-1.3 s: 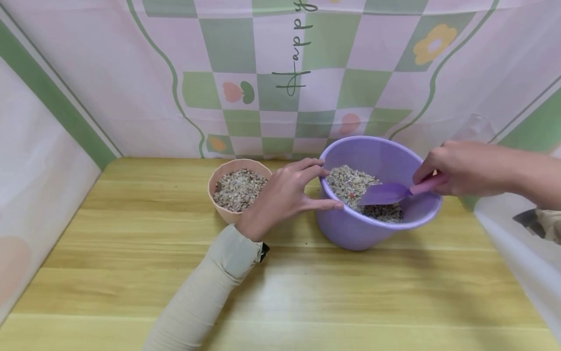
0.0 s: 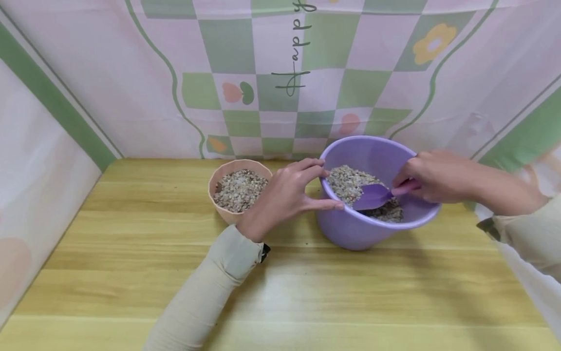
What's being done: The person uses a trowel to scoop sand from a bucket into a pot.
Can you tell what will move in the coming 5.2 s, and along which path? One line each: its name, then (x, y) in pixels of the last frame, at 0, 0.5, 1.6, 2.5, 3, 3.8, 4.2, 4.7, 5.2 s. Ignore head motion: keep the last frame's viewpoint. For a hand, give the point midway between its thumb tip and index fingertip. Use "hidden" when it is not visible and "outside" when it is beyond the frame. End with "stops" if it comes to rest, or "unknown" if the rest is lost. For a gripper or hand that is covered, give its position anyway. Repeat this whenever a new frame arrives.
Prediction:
purple trowel with pink handle: (386, 194) (384, 193) (381, 193) (376, 192) (376, 192) (376, 191) (372, 190) stops
right hand: (407, 197) (403, 194) (402, 193) (396, 190) (396, 190) (395, 190) stops

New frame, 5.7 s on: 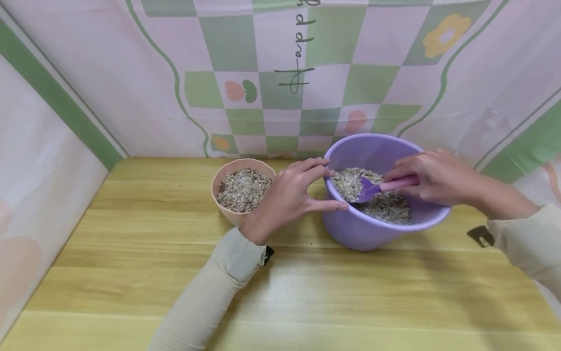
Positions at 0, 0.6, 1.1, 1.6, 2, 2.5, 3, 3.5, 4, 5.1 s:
purple trowel with pink handle: (378, 189) (379, 187) (381, 185) (381, 184) (383, 182) (389, 178) (394, 178) (396, 176) (401, 172) (385, 165)
left hand: (349, 196) (350, 195) (350, 197) (350, 196) (349, 196) (350, 195) (351, 196) (351, 194) (351, 193) (282, 184)
right hand: (403, 188) (405, 187) (409, 187) (411, 184) (413, 184) (420, 182) (425, 182) (429, 180) (433, 176) (417, 168)

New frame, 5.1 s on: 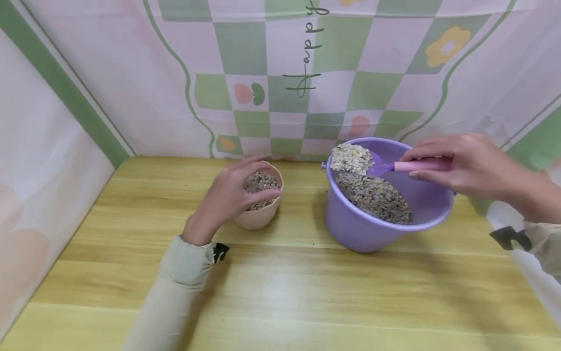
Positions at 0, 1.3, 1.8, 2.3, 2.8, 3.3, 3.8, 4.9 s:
purple trowel with pink handle: (387, 168) (335, 173) (326, 170) (310, 168) (300, 169) (292, 176) stops
left hand: (288, 184) (258, 189) stops
right hand: (419, 171) (365, 172) (353, 170) (338, 167) (327, 166) (318, 172) stops

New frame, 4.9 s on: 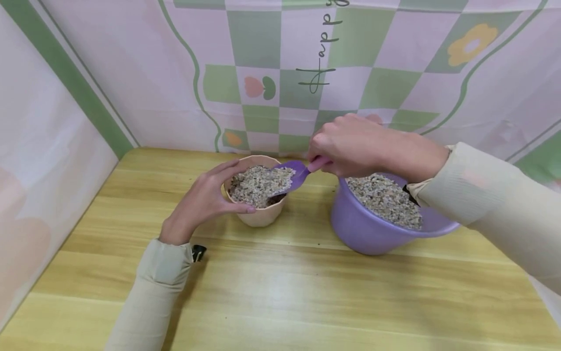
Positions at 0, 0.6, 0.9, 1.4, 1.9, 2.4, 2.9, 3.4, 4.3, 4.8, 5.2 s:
purple trowel with pink handle: (302, 173) (305, 164) (315, 160) (345, 150) (392, 150) (416, 169) (424, 184) (433, 194) (427, 201) (418, 203) (414, 203)
left hand: (264, 188) (264, 187) (263, 188) (265, 187) (269, 187) (284, 182) (323, 180) (364, 190) (371, 196) stops
right hand: (329, 171) (334, 165) (344, 162) (375, 150) (430, 156) (454, 175) (459, 188) (461, 197) (457, 199) (447, 203) (443, 201)

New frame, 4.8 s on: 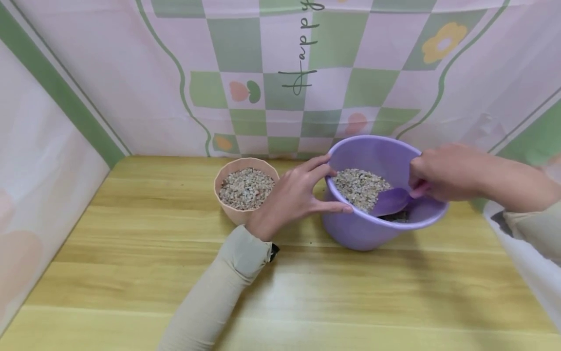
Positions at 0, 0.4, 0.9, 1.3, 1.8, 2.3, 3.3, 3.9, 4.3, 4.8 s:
purple trowel with pink handle: (401, 198) (398, 198) (399, 200) (396, 199) (397, 198) (394, 198) (386, 196) (381, 194) stops
right hand: (429, 196) (425, 195) (422, 196) (417, 197) (415, 198) (411, 199) (402, 197) (400, 194) stops

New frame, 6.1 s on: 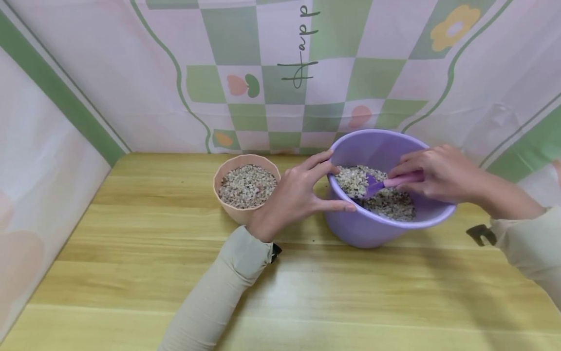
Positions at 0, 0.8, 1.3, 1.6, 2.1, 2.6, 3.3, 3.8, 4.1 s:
purple trowel with pink handle: (381, 184) (382, 183) (384, 180) (384, 180) (387, 180) (391, 175) (400, 176) (407, 173) (410, 171)
right hand: (406, 184) (411, 182) (414, 182) (416, 181) (419, 181) (422, 179) (429, 180) (438, 177) (443, 174)

